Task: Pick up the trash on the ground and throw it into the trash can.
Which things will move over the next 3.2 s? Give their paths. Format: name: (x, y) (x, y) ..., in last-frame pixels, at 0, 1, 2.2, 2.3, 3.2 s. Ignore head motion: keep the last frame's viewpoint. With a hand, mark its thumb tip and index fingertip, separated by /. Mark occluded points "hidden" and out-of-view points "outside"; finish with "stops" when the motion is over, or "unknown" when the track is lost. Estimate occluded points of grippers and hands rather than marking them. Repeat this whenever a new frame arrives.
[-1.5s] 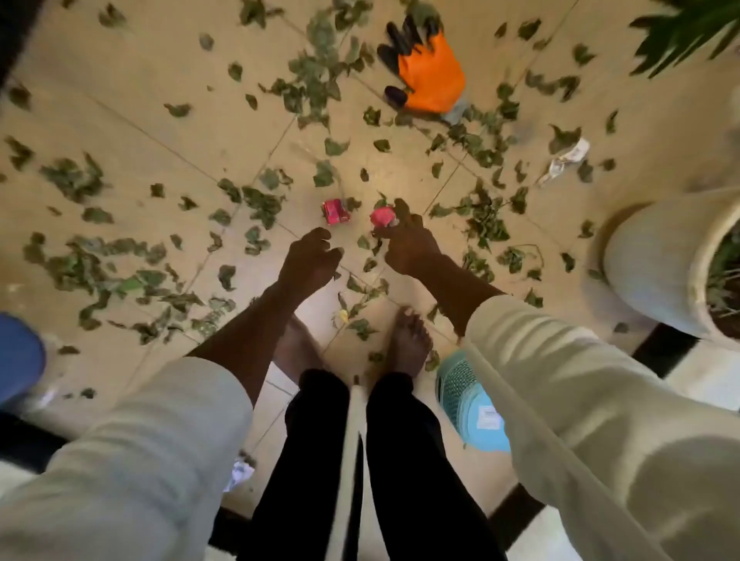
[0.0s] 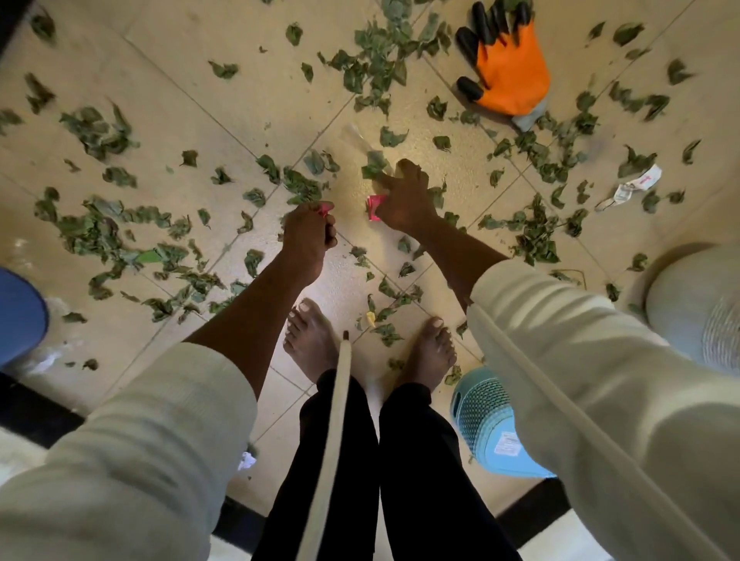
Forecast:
pink wrapper: (375, 208) (368, 209) (278, 318) (265, 352) (183, 548)
crumpled lavender-white paper: (246, 460) (246, 460) (246, 460) (246, 460) (227, 463)
left hand: (318, 227)/(333, 209) (313, 223)/(329, 214) (245, 292)/(303, 300) (249, 328)/(265, 347) (178, 531)/(174, 537)
right hand: (372, 202)/(378, 183) (388, 226)/(381, 210) (289, 326)/(283, 322) (269, 364)/(267, 362) (246, 483)/(234, 469)

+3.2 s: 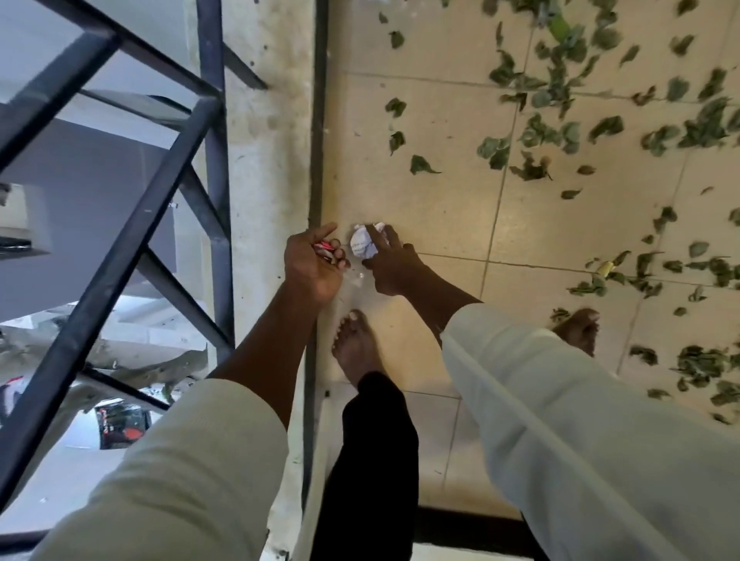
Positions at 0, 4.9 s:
crumpled lavender-white paper: (365, 241) outside
left hand: (333, 233)/(339, 232) outside
right hand: (374, 270)/(366, 251) outside

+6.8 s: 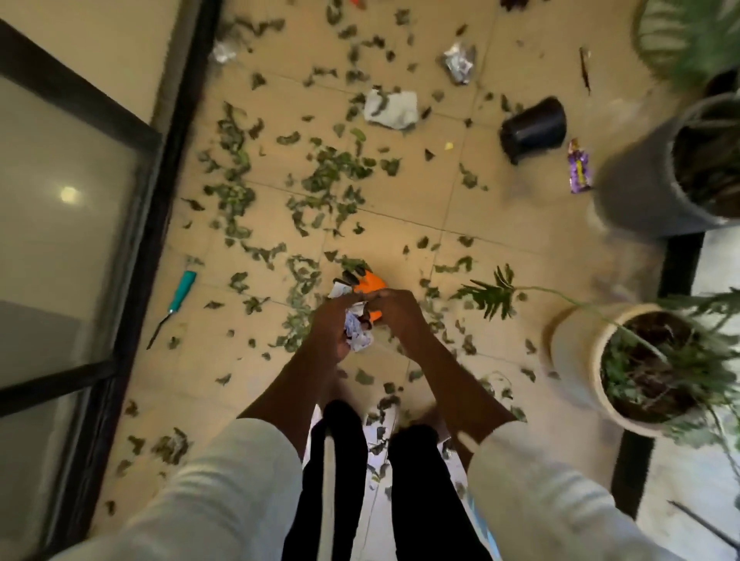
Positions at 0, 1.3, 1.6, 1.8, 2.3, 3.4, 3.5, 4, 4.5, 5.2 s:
crumpled lavender-white paper: (357, 330) hidden (366, 108) (364, 87) (373, 76) (361, 54) (347, 55) (249, 43) (218, 63) outside
white tissue: (391, 109) (391, 109) (384, 106) (388, 98) (375, 45) (369, 43) (349, 39) (247, 35) (216, 52) outside
silver and blue foil wrapper: (459, 62) (459, 62) (459, 62) (459, 62) (459, 62) (383, 13) (363, 5) (226, 6) (198, 36) outside
clear plastic scrap: (223, 51) (223, 51) (223, 51) (223, 51) (223, 51) (223, 51) (223, 51) hidden hidden outside

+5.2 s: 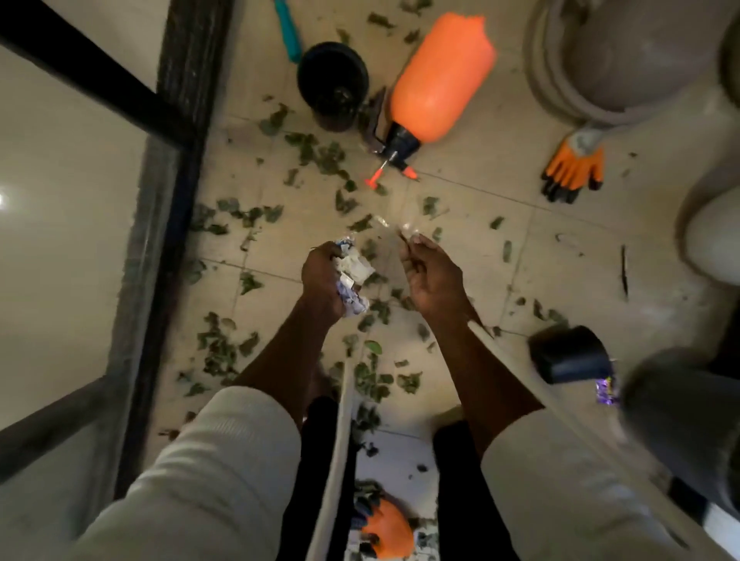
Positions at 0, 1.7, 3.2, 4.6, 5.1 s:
crumpled lavender-white paper: (351, 297) (593, 334) (526, 266) hidden hidden
white tissue: (356, 267) (651, 331) (571, 245) hidden hidden
silver and blue foil wrapper: (345, 245) (629, 311) (553, 231) hidden hidden
purple candy wrapper: (606, 390) (638, 365) hidden hidden hidden
thin foil wrapper strip: (624, 271) (624, 271) (547, 235) hidden hidden
left hand: (341, 255)/(345, 261) (623, 313)/(619, 322) (542, 234)/(547, 241) unknown
right hand: (406, 246)/(413, 238) (610, 364)/(603, 362) (559, 243)/(562, 231) unknown

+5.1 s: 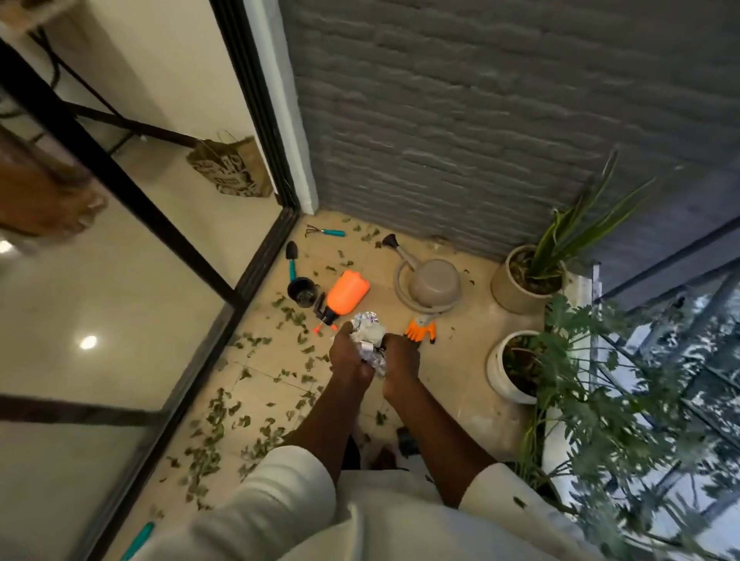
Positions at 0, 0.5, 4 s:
crumpled lavender-white paper: (372, 356) (327, 347) outside
white tissue: (369, 334) (321, 335) outside
right hand: (387, 338)/(382, 337) (325, 329)/(323, 323) outside

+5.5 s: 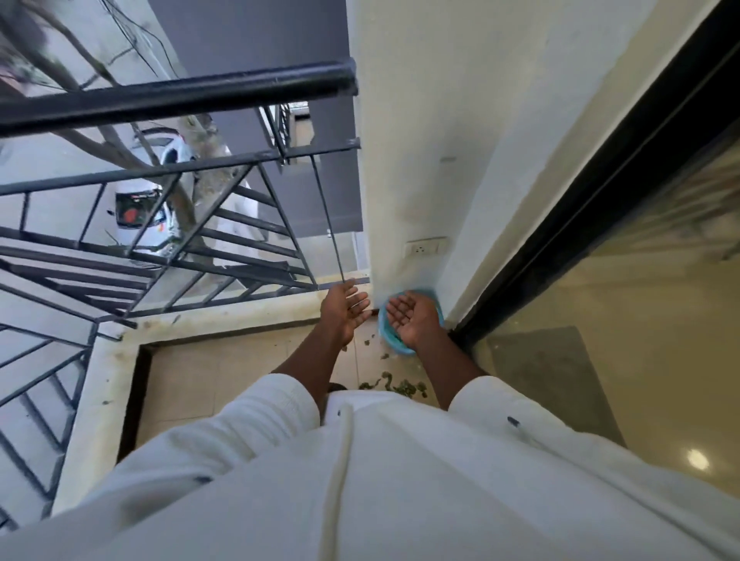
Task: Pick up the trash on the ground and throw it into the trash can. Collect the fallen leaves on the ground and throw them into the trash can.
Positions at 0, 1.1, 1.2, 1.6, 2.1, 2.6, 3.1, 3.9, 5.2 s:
small yellow scrap: hidden hidden hidden hidden hidden hidden (282, 472) (315, 460) hidden
left hand: (358, 282)/(362, 289) (325, 320)/(320, 326) (318, 331)/(314, 338) (229, 391)/(225, 395) (165, 425)/(162, 427) (199, 432)/(198, 435) (275, 444)/(271, 449) (308, 456)/(312, 462) (373, 361)/(382, 359)
right hand: (403, 293)/(393, 298) (347, 375)/(344, 368) (333, 401)/(330, 394) (213, 477)/(227, 470) (106, 515)/(122, 511) (160, 489)/(153, 493) (257, 463)/(270, 477) (310, 462)/(310, 461) (356, 414)/(352, 413)

